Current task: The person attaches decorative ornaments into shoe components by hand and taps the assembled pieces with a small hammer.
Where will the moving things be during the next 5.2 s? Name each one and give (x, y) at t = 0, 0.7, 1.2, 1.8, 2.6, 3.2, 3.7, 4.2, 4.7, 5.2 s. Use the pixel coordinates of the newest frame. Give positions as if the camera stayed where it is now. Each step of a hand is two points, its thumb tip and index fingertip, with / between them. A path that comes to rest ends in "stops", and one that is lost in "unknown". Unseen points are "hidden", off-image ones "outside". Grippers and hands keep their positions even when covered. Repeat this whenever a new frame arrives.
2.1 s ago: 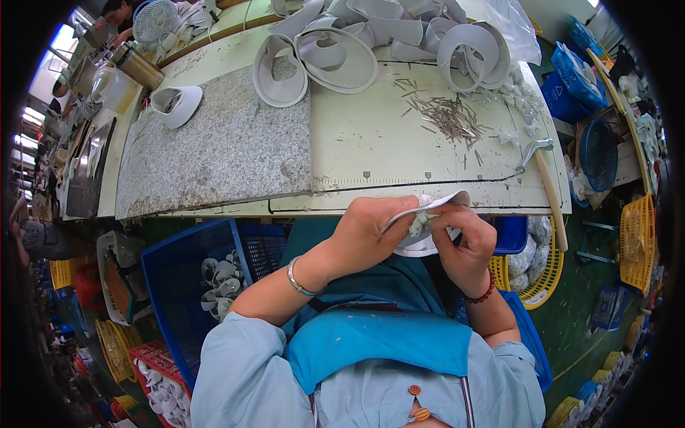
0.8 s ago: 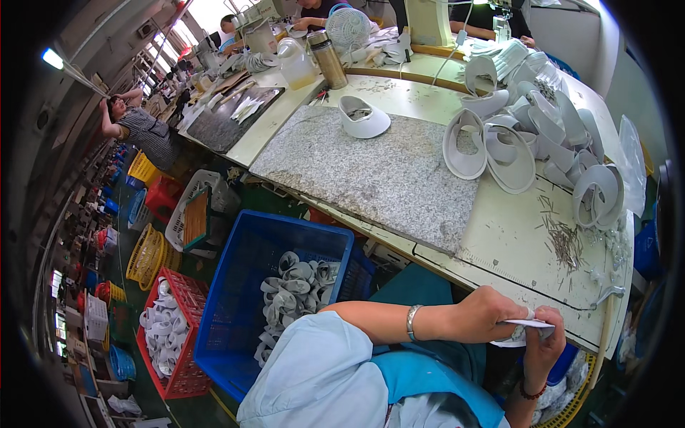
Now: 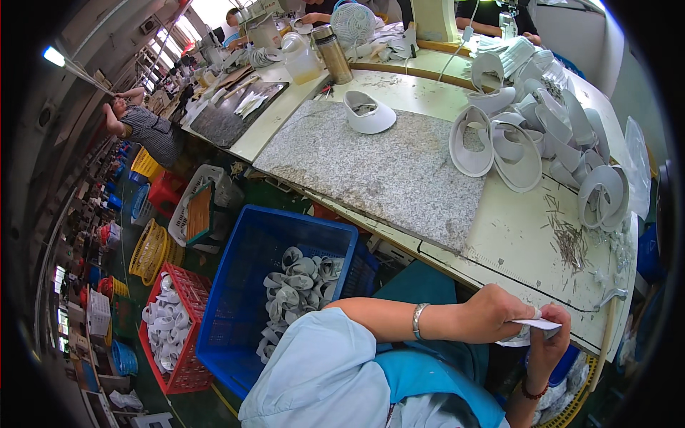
white shoe upper: (531, 327) (530, 325) (529, 324) (527, 328) (510, 333) (501, 330) (520, 297) (513, 298) (502, 313) (504, 258)
left hand: (516, 327)/(529, 317) (520, 320)/(528, 313) (521, 320)/(524, 313) (518, 325)/(520, 318) (502, 330)/(506, 326) (494, 334)/(506, 318) (515, 294)/(523, 283) (508, 303)/(516, 286) (493, 314)/(502, 301) (493, 263)/(504, 241)
right hand: (535, 323)/(546, 314) (533, 323)/(544, 314) (534, 322)/(543, 312) (533, 326)/(541, 318) (520, 331)/(528, 323) (507, 328)/(515, 320) (529, 292)/(536, 281) (517, 300)/(528, 288) (509, 311)/(519, 300) (516, 263)/(524, 250)

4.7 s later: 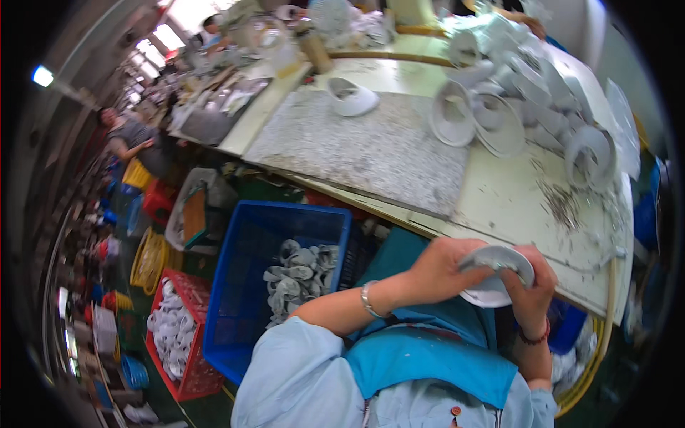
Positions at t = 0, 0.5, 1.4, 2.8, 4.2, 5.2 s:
white shoe upper: (496, 273) (488, 215) (435, 176) stops
left hand: (487, 274)/(494, 260) (478, 222)/(486, 198) (423, 211)/(422, 197) (419, 208)/(423, 187) (432, 213)/(431, 191) (425, 217)/(430, 194)
right hand: (502, 270)/(511, 258) (502, 220)/(507, 204) (453, 212)/(450, 193) (444, 201)/(442, 189) stops

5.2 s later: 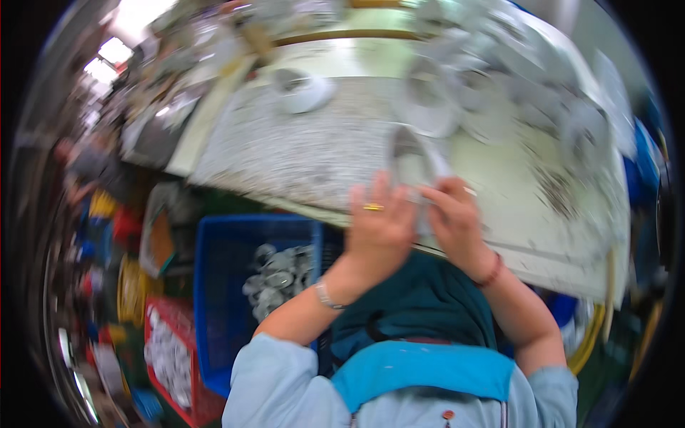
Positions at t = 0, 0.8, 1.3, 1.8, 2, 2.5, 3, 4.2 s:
white shoe upper: (415, 169) (409, 182) stops
hammer with wooden handle: (611, 276) (611, 254) (565, 227) (483, 204) stops
left hand: (407, 225)/(411, 198) (393, 221)/(399, 210) (395, 222)/(404, 211) (399, 213)/(401, 202) (402, 204)/(403, 193) (402, 204)/(403, 197) (402, 202)/(400, 199) (392, 211)/(406, 201)
right hand: (434, 209)/(424, 190) (610, 258)/(616, 248) (556, 226)/(542, 220) (472, 207)/(462, 216) (471, 207)/(462, 215) (471, 204)/(459, 207) (470, 207)/(458, 207) (469, 207)/(462, 203)

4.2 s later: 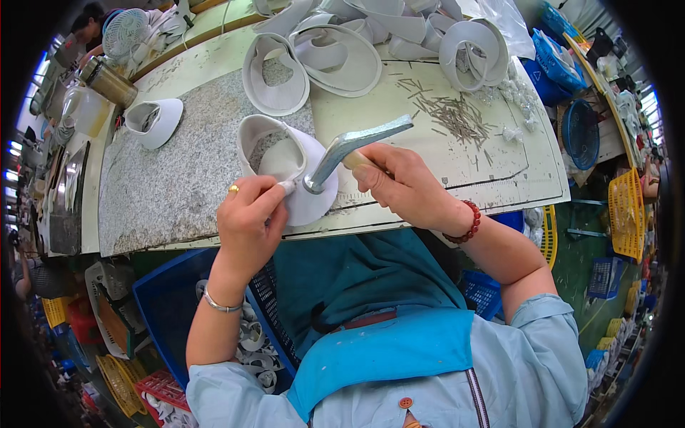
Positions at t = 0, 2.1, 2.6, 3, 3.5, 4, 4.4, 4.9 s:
white shoe upper: (287, 168) (279, 163) (275, 162) (273, 165) (275, 163) (274, 164) (270, 158) (229, 119)
hammer with wooden handle: (360, 164) (339, 164) (334, 174) (325, 173) (504, 165) (555, 188) (547, 161) (541, 151)
left hand: (280, 205)/(287, 190) (276, 200)/(278, 189) (273, 195)/(245, 171) (245, 189)/(234, 163) (222, 181)/(230, 164) (240, 174)/(241, 175) (254, 175)/(254, 177) (232, 153)/(230, 110)
right hand: (355, 171)/(349, 168) (335, 185)/(318, 170) (320, 186)/(305, 159) (322, 182)/(311, 160) (494, 160)/(491, 145) (551, 175)/(556, 165) (541, 156)/(543, 144) (532, 150)/(539, 133)

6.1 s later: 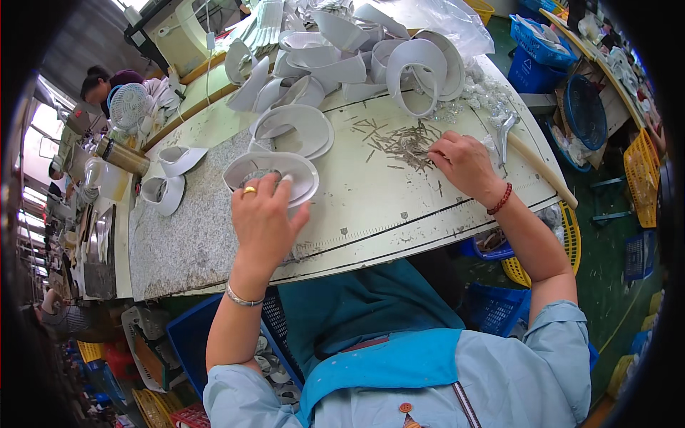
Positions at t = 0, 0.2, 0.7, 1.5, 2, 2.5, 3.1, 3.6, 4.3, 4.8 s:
white shoe upper: (416, 76) (416, 76) (416, 76) (439, 96) (441, 129) stops
sparkly bow ornament: hidden hidden hidden (387, 160) (374, 184) (368, 190) (367, 191) (366, 202) (371, 211) (390, 202)
left hand: (297, 207)/(284, 185) (346, 197)/(337, 171) (450, 123)/(443, 117) (378, 168)/(390, 157) (368, 187)/(379, 178) (361, 196)/(370, 189) (361, 196)/(369, 192) (368, 201)/(371, 204) (361, 207)/(375, 214) (379, 202)/(394, 211)
right hand: (434, 156)/(435, 153) (435, 150)/(438, 149) (431, 157)/(435, 152) (433, 147)/(430, 146) (426, 163)/(421, 163) (389, 196)/(386, 195) (385, 197)/(384, 198) (385, 207)/(385, 205) (390, 208)/(378, 184) (407, 204)/(391, 181)

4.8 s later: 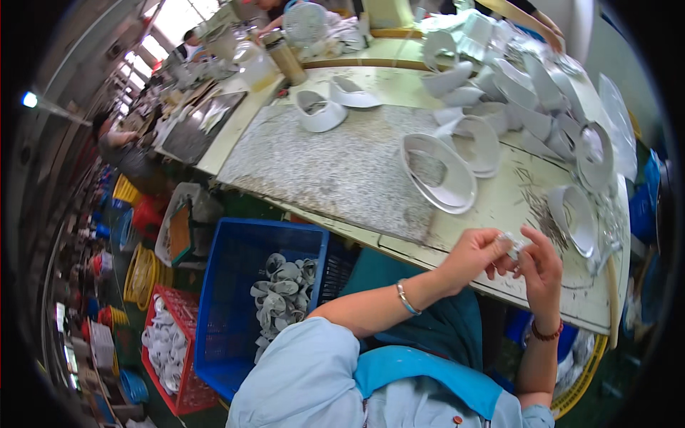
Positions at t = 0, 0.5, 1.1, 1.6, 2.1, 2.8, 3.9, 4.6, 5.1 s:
white shoe upper: (439, 173) (439, 173) (439, 173) (439, 173) (439, 173) (439, 173) (439, 173) (434, 169) (427, 188)
sparkly bow ornament: (514, 245) (514, 240) (520, 257) (522, 264) (494, 252) (494, 252) (496, 253) (500, 248) (486, 245)
left hand: (508, 239)/(511, 254) (507, 235)/(513, 249) (514, 259)/(521, 260) (514, 272)/(521, 258) (494, 254)/(501, 248) (498, 254)/(497, 251) (497, 259)/(502, 250) (448, 206)/(450, 187) (422, 188)/(442, 165)
right hand: (523, 254)/(523, 229) (522, 245)/(521, 228) (529, 266)/(532, 242) (532, 265)/(532, 244) (510, 256)/(503, 233) (508, 259)/(502, 232) (505, 266)/(502, 233) (499, 255)/(494, 240) (484, 252)/(482, 239)

